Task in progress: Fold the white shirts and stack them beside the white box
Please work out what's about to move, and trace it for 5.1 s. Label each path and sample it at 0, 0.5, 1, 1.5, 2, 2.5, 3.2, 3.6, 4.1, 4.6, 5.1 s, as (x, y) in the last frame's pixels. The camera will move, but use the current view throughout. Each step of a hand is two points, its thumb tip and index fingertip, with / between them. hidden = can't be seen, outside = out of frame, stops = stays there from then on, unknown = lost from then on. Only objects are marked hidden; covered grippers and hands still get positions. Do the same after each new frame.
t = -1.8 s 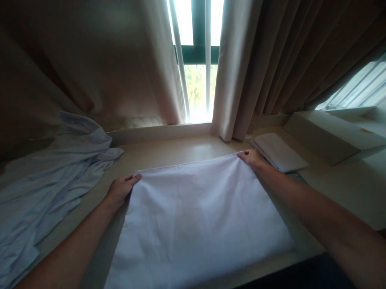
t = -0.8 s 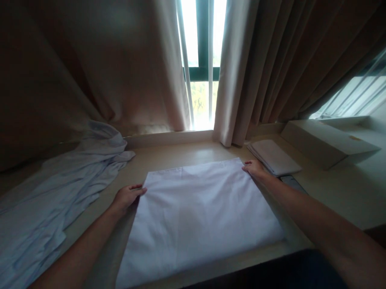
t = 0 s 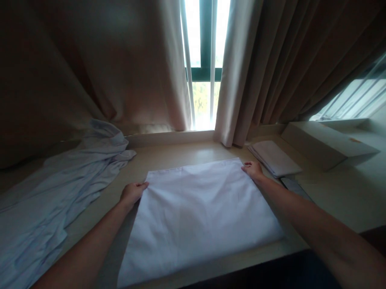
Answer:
left hand: (149, 184)/(145, 188) (199, 218)/(201, 202) (173, 225)/(167, 208) (165, 217)/(157, 203) (165, 217)/(158, 203) (175, 214)/(169, 198) (197, 223)/(192, 205) (172, 228)/(167, 211) (167, 231)/(167, 212) (173, 227)/(167, 210) (173, 227)/(167, 210)
right hand: (242, 167)/(245, 164) (199, 215)/(195, 201) (238, 207)/(240, 192) unknown

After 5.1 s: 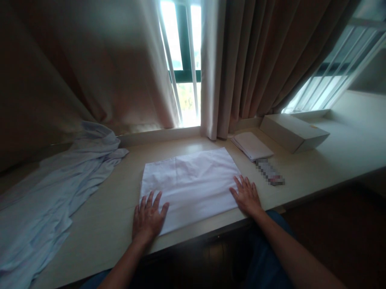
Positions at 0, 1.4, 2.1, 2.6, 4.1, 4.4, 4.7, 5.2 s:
white shirt: (191, 188) (191, 188) (191, 188) (191, 188) hidden (184, 195) (186, 195) (188, 194)
left hand: (166, 205)/(160, 193) (162, 207)/(157, 194) (162, 210)/(157, 197) (145, 199)/(136, 196) unknown

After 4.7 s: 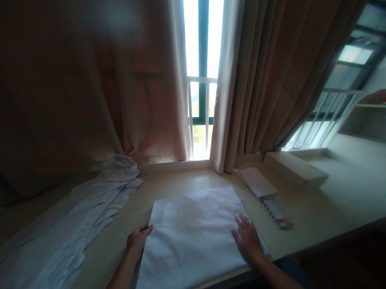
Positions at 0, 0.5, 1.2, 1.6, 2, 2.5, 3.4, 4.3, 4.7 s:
left hand: (153, 226)/(151, 227) (154, 223)/(152, 227) (154, 223)/(152, 228) (156, 223)/(153, 226) (156, 223)/(152, 228) (154, 223)/(152, 229) (159, 216)/(157, 216) (171, 229)/(164, 217) (171, 229)/(163, 218)
right hand: (234, 232)/(237, 220) (240, 202)/(243, 200) (238, 197)/(239, 196) (240, 194)/(241, 192) (237, 196)/(238, 191) (230, 209)/(235, 199) unknown

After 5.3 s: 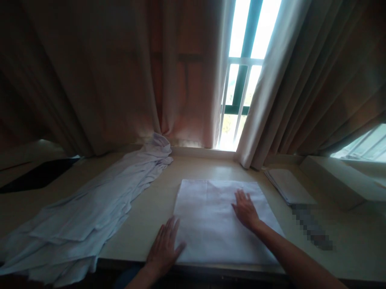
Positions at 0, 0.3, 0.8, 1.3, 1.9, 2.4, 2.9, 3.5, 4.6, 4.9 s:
white shirt: (221, 218) (221, 218) (221, 218) (221, 218) (221, 218) (221, 218) (221, 218) (220, 227) (221, 238) (223, 233)
right hand: (234, 205)/(235, 194) (177, 234)/(178, 217) (173, 200)/(178, 190) (172, 195)/(177, 185) (234, 193)/(238, 186) (252, 207)/(254, 196) (274, 275)/(272, 244) (294, 276)/(274, 251) outside/(289, 267) (326, 267)/(303, 250)

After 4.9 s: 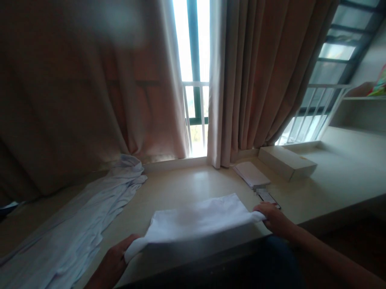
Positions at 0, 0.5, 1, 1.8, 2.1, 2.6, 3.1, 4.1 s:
white shirt: (197, 225) (187, 212) (196, 212) (198, 217) stops
right hand: (267, 220)/(254, 215) (248, 176)/(248, 178) (223, 175)/(223, 172) (247, 221)/(244, 217) (231, 235)/(228, 234) (222, 239)/(223, 240) (223, 237)/(224, 233) (231, 245)/(223, 232)

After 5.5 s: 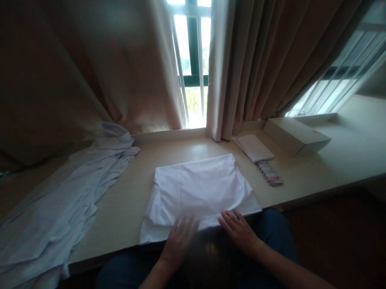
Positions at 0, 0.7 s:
left hand: (188, 234)/(199, 223) (182, 221)/(187, 216)
right hand: (229, 228)/(219, 220) (226, 213)/(223, 212)

